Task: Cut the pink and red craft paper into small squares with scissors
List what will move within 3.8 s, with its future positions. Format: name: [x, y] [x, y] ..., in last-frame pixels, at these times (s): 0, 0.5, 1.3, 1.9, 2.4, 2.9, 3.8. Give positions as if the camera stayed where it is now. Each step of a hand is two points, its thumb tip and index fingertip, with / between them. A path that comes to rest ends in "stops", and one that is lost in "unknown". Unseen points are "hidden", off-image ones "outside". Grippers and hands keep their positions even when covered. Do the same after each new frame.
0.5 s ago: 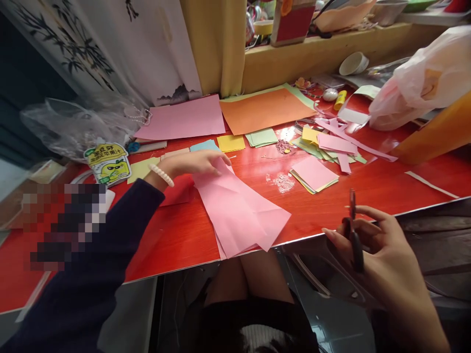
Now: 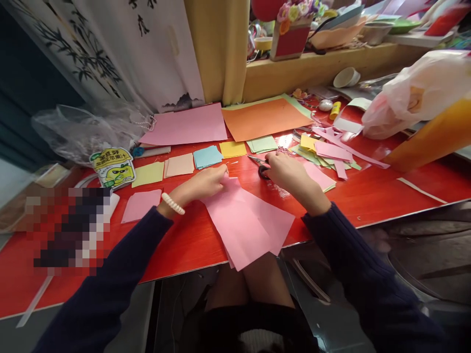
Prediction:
black-handled scissors: [261, 167] hidden hidden [249, 160] stops
stack of long pink paper strips: [247, 222] [238, 165] [236, 175] [239, 178] stops
left hand: [227, 186]/[223, 182] [203, 185]/[189, 173] [206, 186]/[201, 169] [207, 189]/[204, 187] [207, 188]/[210, 179] [209, 190]/[214, 177] [210, 185]/[215, 180]

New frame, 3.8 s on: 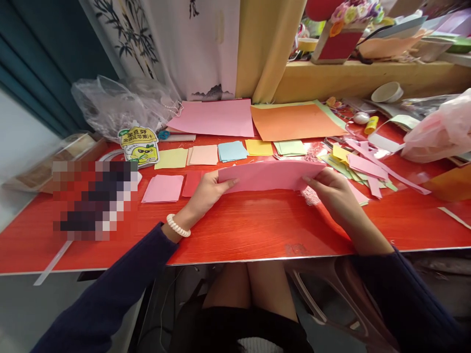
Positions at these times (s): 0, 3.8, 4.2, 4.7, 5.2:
stack of long pink paper strips: [271, 176] hidden [302, 219] [305, 216] [305, 211]
red paper square: [193, 183] [204, 186] [264, 219] [268, 215] [264, 209]
left hand: [241, 178]/[244, 174] [198, 181]/[193, 179] [248, 208]/[247, 201] [254, 209]/[240, 186] [254, 212]/[251, 207]

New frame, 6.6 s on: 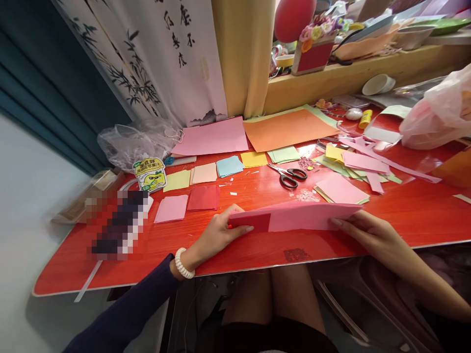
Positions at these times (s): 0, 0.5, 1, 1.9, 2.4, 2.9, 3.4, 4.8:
stack of long pink paper strips: [294, 217] [295, 219] [295, 219] [292, 216] [280, 196] [280, 205] stops
red paper square: [252, 224] [252, 224] [252, 224] [248, 220] [241, 208] [243, 210] stops
left hand: [253, 227]/[249, 224] [255, 229]/[258, 224] [254, 229]/[255, 229] [249, 219]/[252, 217] [244, 208]/[246, 210] [245, 213]/[246, 212] [244, 214]/[245, 212] [244, 214]/[243, 218]
right hand: [334, 222]/[328, 219] [336, 224]/[330, 221] [335, 224]/[329, 221] [335, 221]/[328, 217] [326, 191]/[323, 182] [321, 205]/[315, 197] [320, 208]/[316, 202] [317, 209]/[313, 204]

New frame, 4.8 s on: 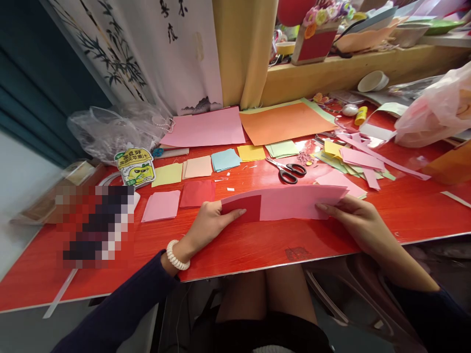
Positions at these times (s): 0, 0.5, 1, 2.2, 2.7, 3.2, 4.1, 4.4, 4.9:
black-handled scissors: [287, 171] [287, 171] [287, 171] [287, 171] hidden hidden [280, 223] [269, 221] [263, 216]
stack of long pink paper strips: [283, 202] [284, 205] [283, 208] [284, 205] [256, 177] [247, 171] [246, 168] [243, 160] [245, 165]
red paper square: [243, 209] [244, 213] [246, 216] [245, 214] [222, 193] [217, 189] [216, 188] [213, 185] [216, 190]
left hand: [245, 212]/[242, 216] [249, 215]/[235, 223] [250, 217]/[219, 221] [247, 216]/[248, 218] [226, 190]/[227, 186] [220, 187]/[221, 184] [219, 187]/[220, 187] [216, 186]/[216, 186] [219, 187]/[222, 187]
right hand: [320, 206]/[315, 201] [321, 206]/[317, 197] [322, 206]/[317, 198] [323, 206]/[318, 200] [302, 169]/[296, 170] unknown

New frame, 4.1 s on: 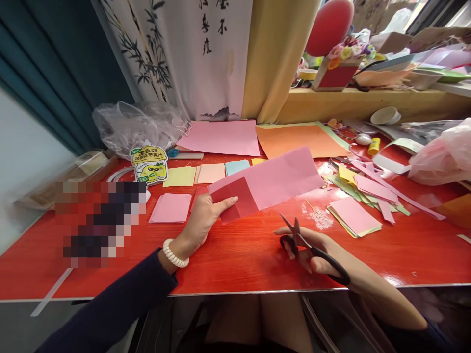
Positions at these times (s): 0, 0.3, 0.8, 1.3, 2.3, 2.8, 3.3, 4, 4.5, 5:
black-handled scissors: [305, 247] [289, 242] [282, 235] [280, 236] stops
red paper square: [235, 199] [233, 195] [237, 201] [238, 202] [237, 203] [237, 203] [237, 203] [239, 206] [240, 209] [242, 211]
left hand: [239, 199]/[238, 198] [236, 197]/[236, 197] [241, 199]/[242, 198] [241, 201]/[240, 202] [241, 203]/[242, 201] [240, 201]/[242, 199] [240, 202]/[241, 202] [243, 202]/[243, 199] [244, 206]/[235, 220] unknown
right hand: [309, 264]/[277, 242] [276, 248]/[263, 240] [266, 237]/[259, 235] [264, 237]/[258, 237] [262, 235]/[265, 242] [261, 235]/[267, 245] [262, 239]/[268, 246] [261, 235]/[268, 245] [261, 233]/[268, 245] [261, 231]/[269, 245]

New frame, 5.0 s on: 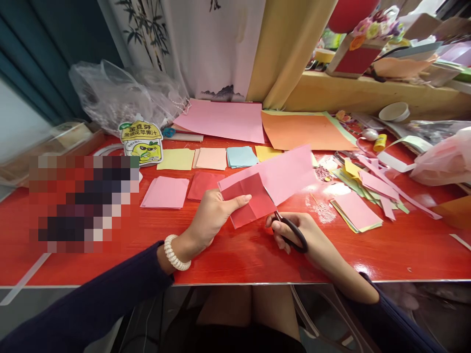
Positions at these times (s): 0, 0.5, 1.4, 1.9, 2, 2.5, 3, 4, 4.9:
black-handled scissors: [286, 227] [285, 226] [288, 224] [287, 224] [286, 224] [287, 222] [285, 218] [283, 215] [283, 214]
stack of long pink paper strips: [274, 179] [270, 180] [271, 180] [272, 181] [272, 181] [273, 180] [275, 180] [277, 182] [285, 184]
red paper square: [247, 199] [249, 202] [249, 202] [249, 203] [249, 203] [251, 203] [252, 204] [252, 207] [253, 210]
right hand: [266, 222]/[273, 236] [268, 219]/[275, 237] [269, 219]/[275, 237] [269, 217]/[276, 238] [269, 217]/[276, 238] [273, 217]/[280, 242] [273, 213]/[279, 240] [271, 214]/[279, 239] [269, 211]/[279, 238]

